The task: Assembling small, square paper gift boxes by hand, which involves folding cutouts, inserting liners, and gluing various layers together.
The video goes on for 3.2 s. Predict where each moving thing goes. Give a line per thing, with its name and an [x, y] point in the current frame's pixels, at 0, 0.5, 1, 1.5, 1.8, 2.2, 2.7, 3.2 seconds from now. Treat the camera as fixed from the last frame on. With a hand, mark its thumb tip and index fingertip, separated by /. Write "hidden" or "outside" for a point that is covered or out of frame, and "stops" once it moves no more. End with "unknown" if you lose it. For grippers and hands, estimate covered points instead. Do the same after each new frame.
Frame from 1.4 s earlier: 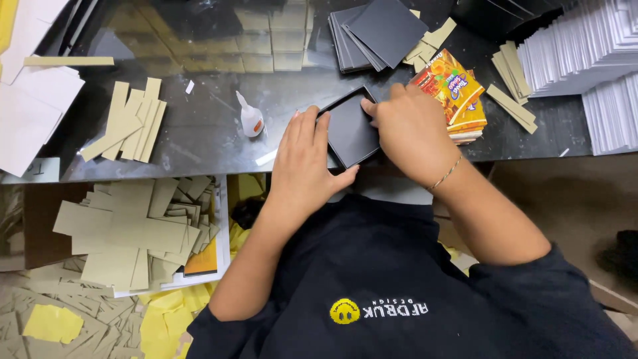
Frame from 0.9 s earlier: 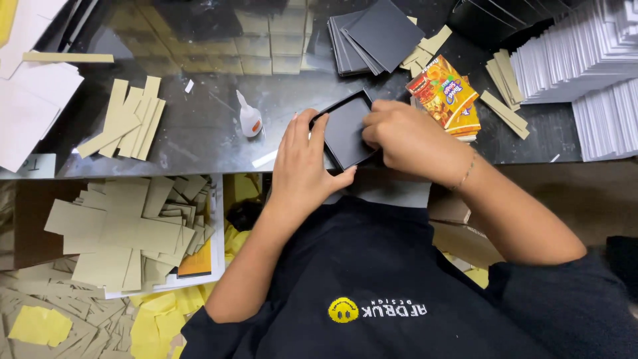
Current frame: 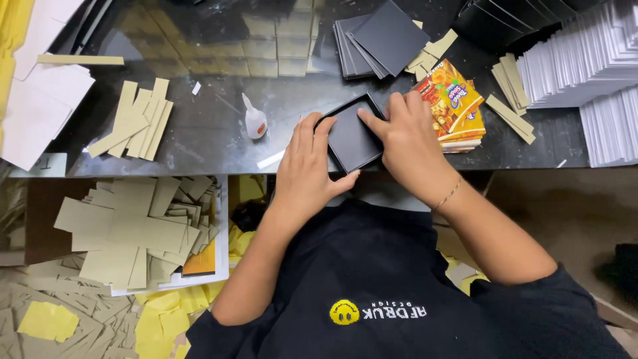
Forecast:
shallow black square box with liner: [353, 134] [352, 135] [355, 134] [357, 134] [363, 136] [378, 166] hidden hidden
left hand: [355, 176]/[333, 121] [354, 175]/[333, 120] [356, 174]/[333, 120] [352, 178]/[333, 120] [359, 177]/[337, 118] [376, 200]/[366, 188] outside [473, 320]/[475, 284]
right hand: [385, 130]/[361, 118] [358, 130]/[342, 120] [386, 128]/[367, 120] [352, 156]/[351, 171] [370, 170]/[367, 173] [432, 173]/[423, 163] [469, 147]/[460, 146] [455, 156]/[448, 151]

